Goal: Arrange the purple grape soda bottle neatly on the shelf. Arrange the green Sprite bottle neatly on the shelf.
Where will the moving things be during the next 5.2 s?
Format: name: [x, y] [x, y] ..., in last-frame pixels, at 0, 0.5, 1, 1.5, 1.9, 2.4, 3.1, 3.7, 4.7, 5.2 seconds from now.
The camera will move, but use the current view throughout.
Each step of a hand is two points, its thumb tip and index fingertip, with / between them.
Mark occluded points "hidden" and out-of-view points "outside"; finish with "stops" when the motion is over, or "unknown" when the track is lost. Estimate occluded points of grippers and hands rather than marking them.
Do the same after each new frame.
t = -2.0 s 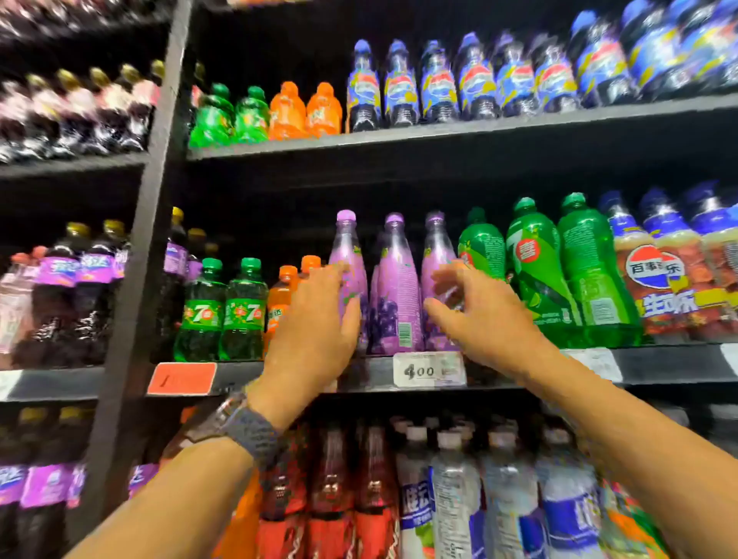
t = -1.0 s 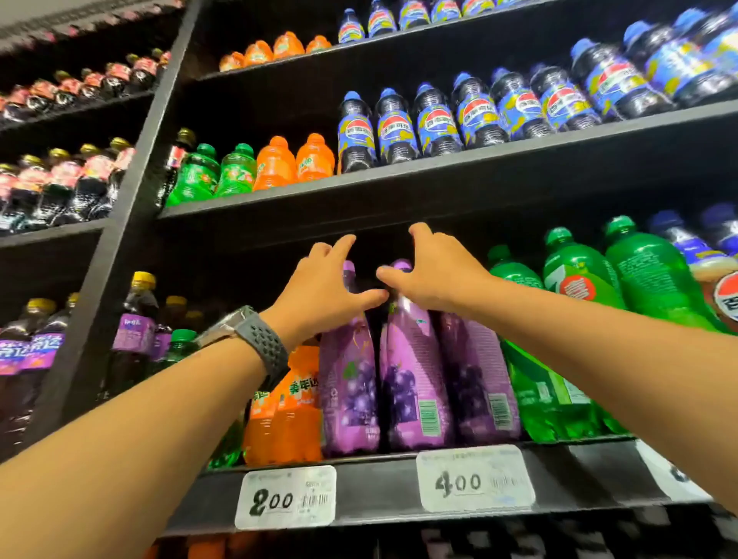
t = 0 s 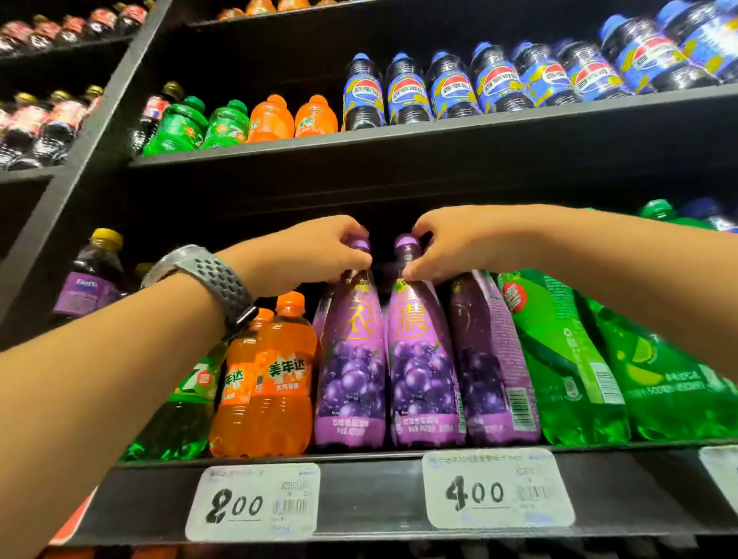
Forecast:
purple grape soda bottle: [351, 352] [359, 351] [357, 354] [351, 352] [418, 421] stops
purple grape soda bottle: [422, 349] [424, 349] [423, 352] [423, 349] [417, 351] [418, 351] [417, 359] [435, 376] stops
green lemon-lime soda bottle: [657, 357] [657, 357] [657, 357] [657, 357] [657, 357] [657, 357] [657, 357] [657, 357] [647, 331] [631, 334]
left hand: [371, 263]/[373, 236] [394, 267]/[363, 246] [369, 254]/[368, 246] [366, 251]/[361, 246] [422, 236]/[416, 210] [430, 253]/[419, 221] [424, 252]/[413, 233] [502, 231]/[501, 205] [565, 238]/[519, 222] [556, 235]/[518, 220]
right hand: [398, 275]/[412, 256] [390, 287]/[408, 264] [393, 289]/[406, 267] [395, 290]/[404, 261] [435, 239]/[448, 225] [441, 259]/[444, 248] [458, 256]/[443, 247] [561, 216]/[559, 204] [581, 249]/[559, 221] [573, 252]/[555, 215]

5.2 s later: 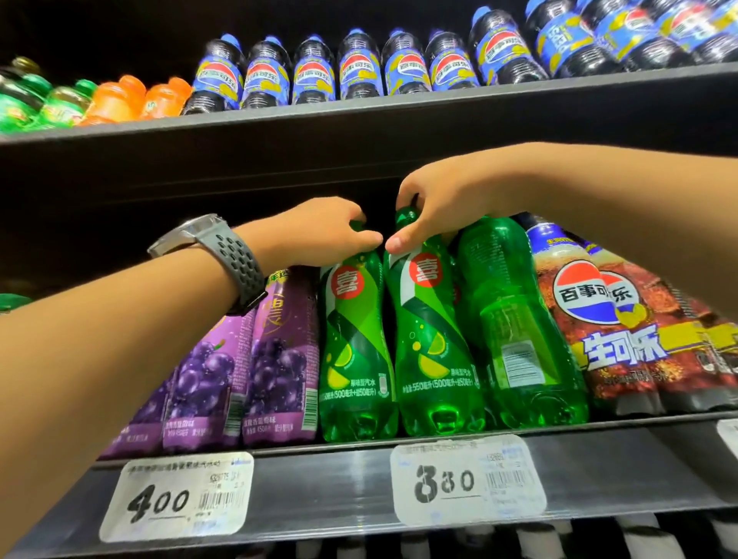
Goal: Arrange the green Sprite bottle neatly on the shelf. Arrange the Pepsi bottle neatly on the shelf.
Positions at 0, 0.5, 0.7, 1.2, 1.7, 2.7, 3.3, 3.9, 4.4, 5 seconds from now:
green lemon-lime soda bottle: [431, 331] [428, 328] [428, 328] [428, 328] [429, 327] [436, 345] [516, 359] stops
green lemon-lime soda bottle: [517, 323] [517, 323] [517, 323] [519, 316] [521, 320] [524, 343] stops
Pepsi bottle with brown and yellow wrap: [597, 317] [597, 317] [597, 317] [597, 317] [597, 317] [597, 317] [580, 315] [584, 318] [584, 320] [597, 335]
Pepsi bottle with brown and yellow wrap: [675, 334] [675, 334] [675, 334] [675, 334] [675, 334] [675, 334] [666, 309] [654, 314] [661, 313] [655, 318]
Pepsi bottle with brown and yellow wrap: [717, 340] [717, 340] [717, 340] [717, 340] [717, 340] [717, 340] [717, 340] [717, 340] [717, 340] [719, 308]
left hand: [385, 230]/[366, 215] [386, 240]/[366, 224] [386, 231]/[369, 231] [383, 230]/[368, 228] [444, 217]/[423, 192] [460, 210]/[458, 183] [567, 211]/[528, 198] [566, 219]/[528, 200] [556, 220]/[529, 199] [659, 194]/[641, 181]
right hand: [381, 249]/[395, 210] [379, 215]/[412, 206] [428, 205]/[468, 200] [453, 228]/[461, 218] [446, 235]/[460, 204] [530, 195]/[525, 199] [567, 219]/[574, 191] [575, 229]/[573, 215] [592, 233]/[586, 226] [686, 173]/[691, 166]

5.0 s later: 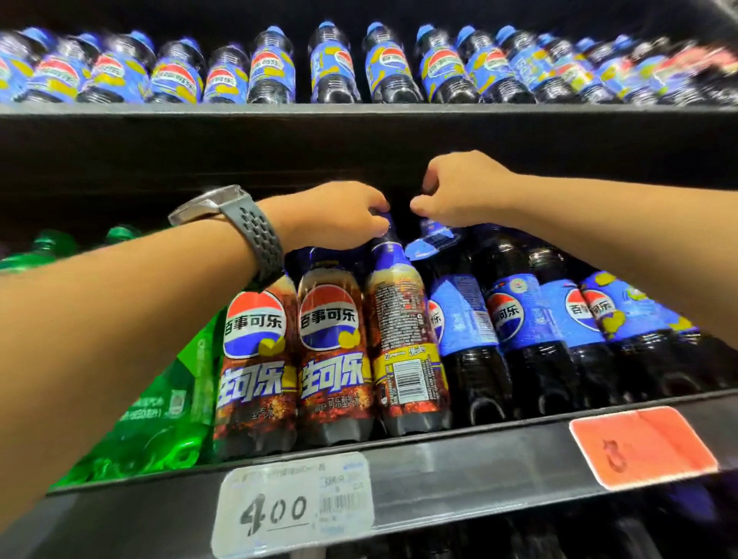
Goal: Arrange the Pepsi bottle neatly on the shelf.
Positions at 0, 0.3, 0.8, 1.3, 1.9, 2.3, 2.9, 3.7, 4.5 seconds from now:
Pepsi bottle with brown and yellow wrap: [402, 334] [404, 331] [405, 334] [407, 337] [407, 339] [407, 336] [417, 354] stops
left hand: [385, 222]/[387, 208] [389, 216]/[394, 213] [403, 218]/[384, 221] [396, 218]/[398, 220] [407, 216]/[380, 214] [401, 219]/[381, 219] [439, 209]/[433, 218] [431, 219]/[441, 219] [513, 191]/[503, 195]
right hand: [409, 203]/[428, 196] [406, 206]/[431, 218] [420, 227]/[429, 226] [440, 232]/[425, 232] [423, 229]/[422, 223] [425, 227]/[419, 228] [461, 197]/[473, 196] [476, 222]/[489, 234] [535, 201]/[514, 203]

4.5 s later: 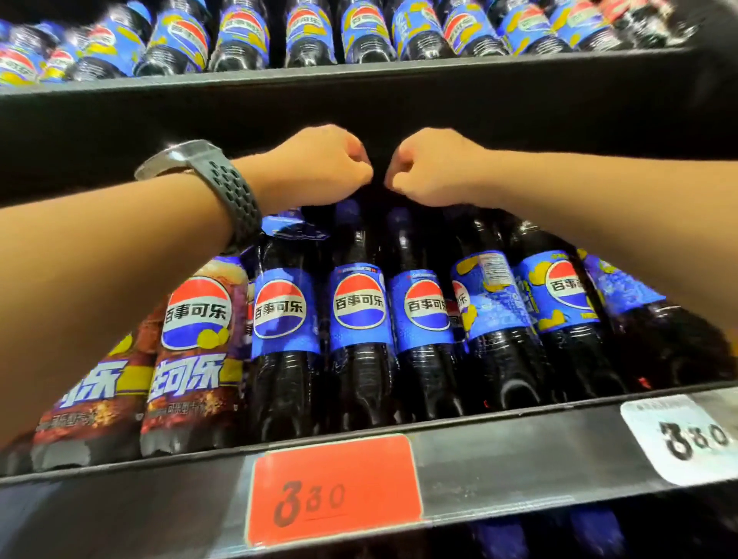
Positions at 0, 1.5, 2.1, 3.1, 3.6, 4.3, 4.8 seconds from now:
blue-label Pepsi bottle: [422, 311] [427, 301] [427, 292] stops
lemon Pepsi bottle with blue and yellow label: [559, 295] [559, 295] [559, 295] [552, 287] [546, 289] [539, 292] [548, 289]
lemon Pepsi bottle with blue and yellow label: [628, 290] [628, 290] [628, 290] [621, 280] [609, 283] [594, 287] [591, 284]
left hand: [368, 168]/[371, 173] [427, 194]/[402, 208] [453, 177]/[439, 185] [532, 191]/[504, 200] [530, 191]/[508, 191] [528, 186]/[505, 189] [544, 196]/[507, 187]
right hand: [396, 178]/[384, 182] [438, 211]/[433, 206] [465, 175]/[455, 182] [568, 193]/[553, 193] unknown

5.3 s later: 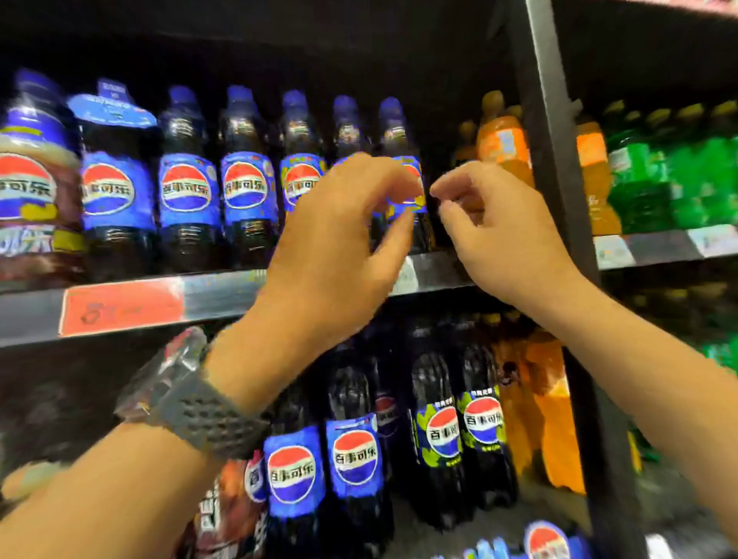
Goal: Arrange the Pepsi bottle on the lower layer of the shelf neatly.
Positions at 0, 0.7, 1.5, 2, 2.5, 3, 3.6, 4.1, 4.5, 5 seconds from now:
lime Pepsi bottle with black and green label: [481, 415] [481, 415] [468, 416] [480, 421] [501, 432] stops
blue-label Pepsi bottle: [294, 467] [294, 467] [294, 467] [294, 467] [295, 463] [301, 460] [315, 455] [297, 462] stops
blue-label Pepsi bottle: [354, 449] [354, 449] [354, 449] [354, 449] [354, 449] [361, 447] [373, 444] [358, 450] [360, 450] [354, 448]
left hand: [404, 212]/[413, 194] [483, 475]/[412, 390] [472, 471]/[402, 403] [302, 390]/[295, 359] [318, 365]/[315, 326] [304, 350]/[314, 340] [306, 347]/[311, 341] [300, 348]/[317, 334] [382, 367]/[355, 329] [371, 371]/[348, 333]
right hand: [445, 200]/[435, 189] [483, 449]/[524, 393] [465, 459]/[488, 411] [430, 374]/[429, 340] [333, 337]/[337, 310] [332, 341]/[335, 330] [337, 340]/[338, 331] [320, 344]/[326, 330] [356, 347]/[394, 333] [396, 374]/[392, 326]

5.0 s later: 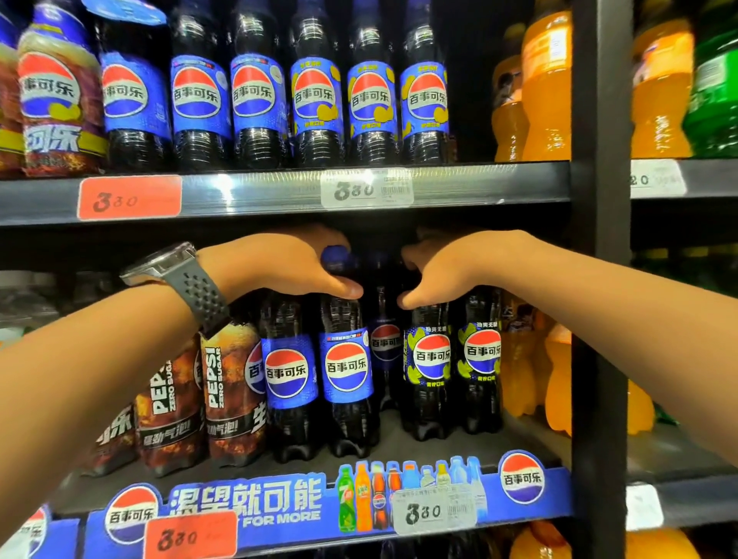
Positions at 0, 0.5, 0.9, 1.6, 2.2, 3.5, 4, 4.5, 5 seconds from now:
blue-label Pepsi bottle: [289, 365] [289, 365] [289, 365] [289, 365] [289, 365] [325, 359] [328, 359] [321, 361] [316, 363]
blue-label Pepsi bottle: [346, 358] [349, 361] [348, 360] [348, 360] [349, 361] [383, 354] [384, 353] [379, 355] [377, 357]
left hand: [365, 289]/[351, 254] [362, 289]/[358, 245] [293, 321]/[314, 251] [317, 319]/[327, 264] [360, 298]/[355, 239] [341, 310]/[349, 254] [342, 304]/[352, 253] [332, 299]/[338, 248] [209, 260]/[216, 236]
right hand: [394, 298]/[400, 255] [392, 302]/[403, 260] [354, 257]/[370, 234] [399, 315]/[413, 286] [372, 267]/[381, 269] [353, 263]/[366, 257] [356, 263]/[365, 256] [349, 266]/[359, 259] [232, 257]/[239, 228]

